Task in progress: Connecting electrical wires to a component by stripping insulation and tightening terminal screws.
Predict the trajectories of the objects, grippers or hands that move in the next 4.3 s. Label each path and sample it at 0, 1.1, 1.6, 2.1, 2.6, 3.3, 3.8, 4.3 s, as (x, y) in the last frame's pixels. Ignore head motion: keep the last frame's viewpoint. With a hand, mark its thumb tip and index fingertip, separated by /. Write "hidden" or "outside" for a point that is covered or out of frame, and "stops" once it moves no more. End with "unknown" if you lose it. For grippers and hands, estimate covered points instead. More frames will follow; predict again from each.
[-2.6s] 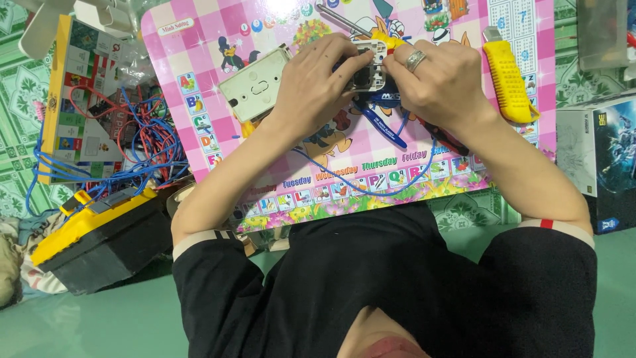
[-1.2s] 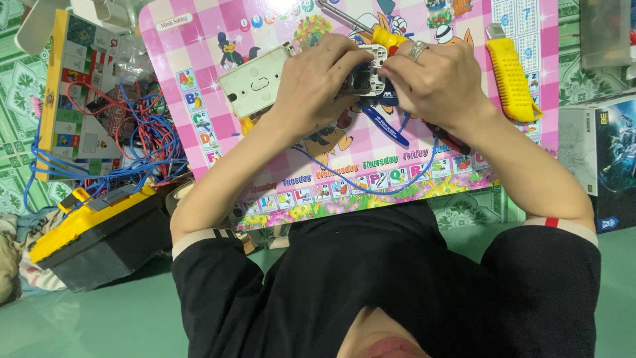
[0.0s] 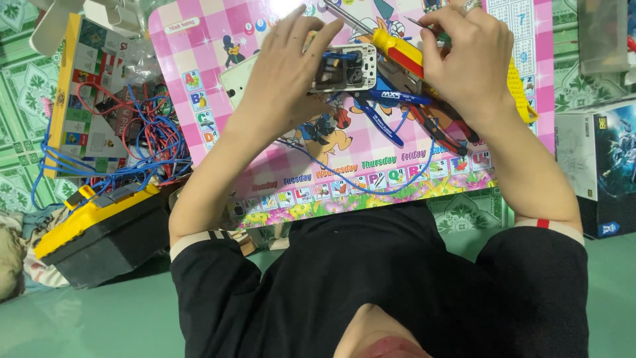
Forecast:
white socket faceplate with terminals: (344, 68) (333, 64) (340, 59) (344, 66) (345, 70) (338, 73) (342, 79) (328, 71)
small green-handled screwdriver: (440, 36) (427, 40) (428, 37) (438, 42) (432, 37) stops
left hand: (330, 103)/(336, 23) (325, 97)/(301, 28) (325, 90)/(317, 23) (338, 99)/(320, 30) (320, 101)/(326, 46) (311, 98)/(311, 52) (305, 98)/(300, 54) (288, 155)/(292, 137)

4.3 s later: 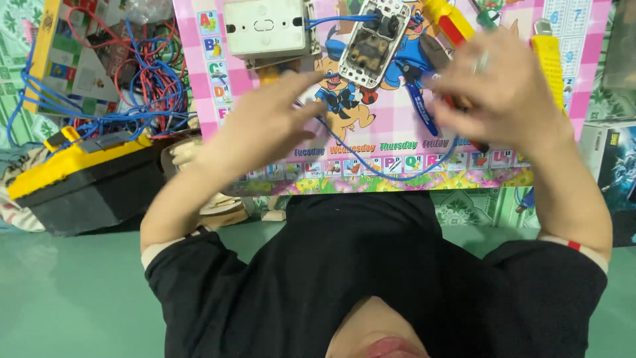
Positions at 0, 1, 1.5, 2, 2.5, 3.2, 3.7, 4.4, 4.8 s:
long blue wire: (388, 177) (365, 83) (332, 73) (379, 93) (472, 61) (454, 72) (468, 36) (405, 18) (392, 23)
long blue wire: hidden hidden hidden hidden (488, 160) (500, 133) (509, 115) (501, 145) (486, 150)
left hand: (311, 126)/(318, 106) (300, 66)/(297, 50) (281, 89)/(279, 77) (292, 94)/(282, 51) (249, 103)/(250, 103) (380, 60)/(419, 44) (351, 89)/(366, 64) (351, 39)/(358, 30) (351, 16)/(358, 18)
right hand: (418, 107)/(424, 85) (453, 127)/(485, 92) (483, 104)/(515, 73) (395, 98)/(375, 86) (492, 67)/(470, 61) (494, 73)/(470, 67) (510, 39)/(495, 32) (459, 17)/(434, 1) (421, 23)/(420, 11)

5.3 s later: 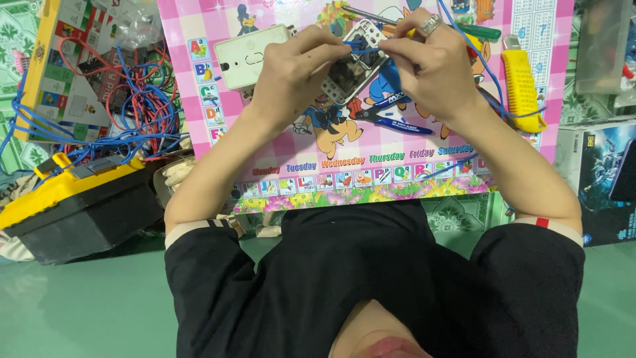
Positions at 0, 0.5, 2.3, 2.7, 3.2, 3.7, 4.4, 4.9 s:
blue-handled wire cutters: (388, 113) (388, 113) (388, 113) (388, 113) (390, 124) (400, 126) (394, 115) (394, 120)
long blue wire: (370, 51) (369, 51) (398, 86) (432, 95) (480, 61) (420, 49) (427, 52) (434, 54)
left hand: (333, 51)/(344, 49) (338, 49)/(347, 47) (350, 99)/(346, 103) (334, 97)/(334, 97) (327, 75)/(326, 75) (353, 90)/(352, 91) (347, 87)/(353, 88) (356, 95)/(354, 92)
right hand: (393, 44)/(382, 43) (393, 46)/(380, 48) (533, 70)/(531, 66) (509, 104)/(504, 103) (396, 144)/(416, 123) (393, 130)/(400, 112) (382, 119)/(385, 99) (380, 119)/(388, 117)

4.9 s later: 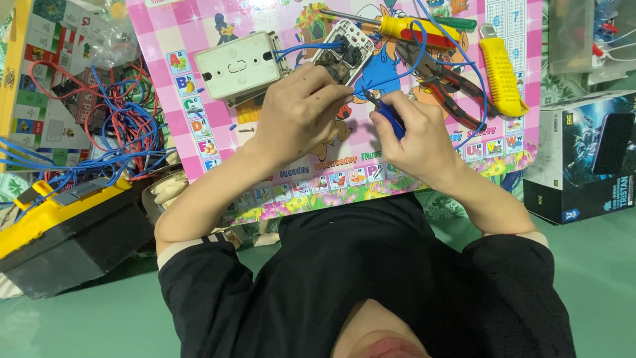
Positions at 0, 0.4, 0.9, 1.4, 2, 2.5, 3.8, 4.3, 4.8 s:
blue-handled wire cutters: (388, 113) (394, 121) (482, 127) (388, 123) (403, 120) (404, 100) (394, 114) (395, 116) (400, 127)
long blue wire: (422, 45) (464, 52) (412, 82) (408, 77) (414, 70) (368, 106) (406, 49) (410, 54) (424, 60)
short blue wire piece: hidden hidden hidden hidden hidden (349, 122) (356, 106) (356, 110) (363, 123)
left hand: (350, 92)/(347, 89) (344, 107)/(342, 109) (325, 111)/(342, 109) (329, 134)/(322, 135) (336, 130)/(336, 138) (341, 129)/(344, 121) (347, 112)/(349, 105) (344, 116)/(350, 109) (346, 129)/(357, 124)
right hand: (374, 114)/(381, 111) (380, 119)/(383, 121) (458, 129)/(459, 114) (371, 125)/(385, 111) (402, 108)/(391, 104) (393, 94)/(386, 88) (384, 115)/(383, 108) (383, 119)/(385, 113) (388, 124)/(394, 126)

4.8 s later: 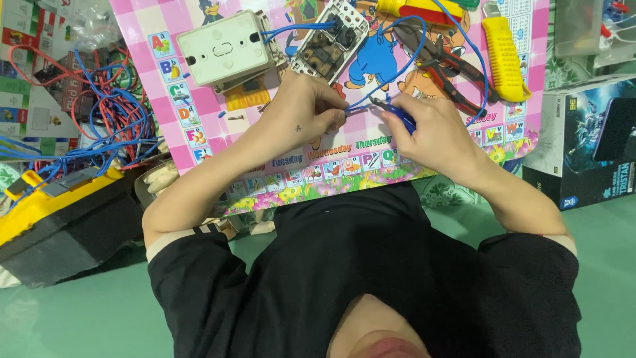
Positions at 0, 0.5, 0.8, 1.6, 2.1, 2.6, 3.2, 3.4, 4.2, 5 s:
blue-handled wire cutters: (396, 113) (402, 98) (401, 109) (411, 117) (418, 122) (373, 60) (372, 68) stops
long blue wire: (421, 40) (385, 22) stops
short blue wire piece: (358, 109) (351, 92) (348, 86) (356, 84) (328, 44) (333, 36) (342, 46) stops
short blue wire piece: hidden hidden hidden (360, 94) (345, 93) stops
left hand: (340, 115)/(351, 110) (329, 95)/(341, 94) (336, 97)/(343, 85) (348, 86)/(341, 88) (325, 62)/(329, 54) (326, 50)/(321, 39) (327, 56)/(329, 45) stops
right hand: (384, 111)/(390, 112) (406, 98)/(397, 115) (389, 113)/(409, 92) (356, 112)/(375, 106) (425, 136)/(421, 123) (367, 72)/(353, 38) (362, 74)/(357, 52) stops

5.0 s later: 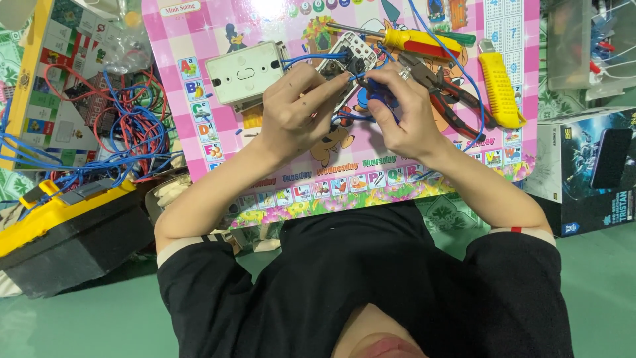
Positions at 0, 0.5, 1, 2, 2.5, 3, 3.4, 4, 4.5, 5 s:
blue-handled wire cutters: (380, 94) (381, 101) (380, 101) (381, 105) (379, 108) (380, 106) (381, 106) (378, 111) (380, 107) (376, 110)
short blue wire piece: (356, 77) (356, 76) (352, 83) (358, 89) (356, 93) (358, 91) (357, 92) (354, 99) (356, 90) (351, 99)
left hand: (339, 83)/(346, 73) (335, 80)/(348, 77) (330, 77)/(341, 80) (337, 84)/(352, 84) (345, 87)/(350, 91) (347, 86)/(351, 93) (346, 87)/(348, 101) (346, 86)/(338, 124) (348, 92)/(349, 96) (362, 102)/(349, 99)
right hand: (371, 100)/(365, 80) (374, 97)/(360, 91) (368, 104)/(363, 89) (369, 110)/(367, 95) (368, 114)/(366, 94) (367, 111)/(365, 89) (366, 111)/(364, 90) (366, 118)/(364, 101) (366, 105)/(363, 96) (368, 110)/(358, 107)

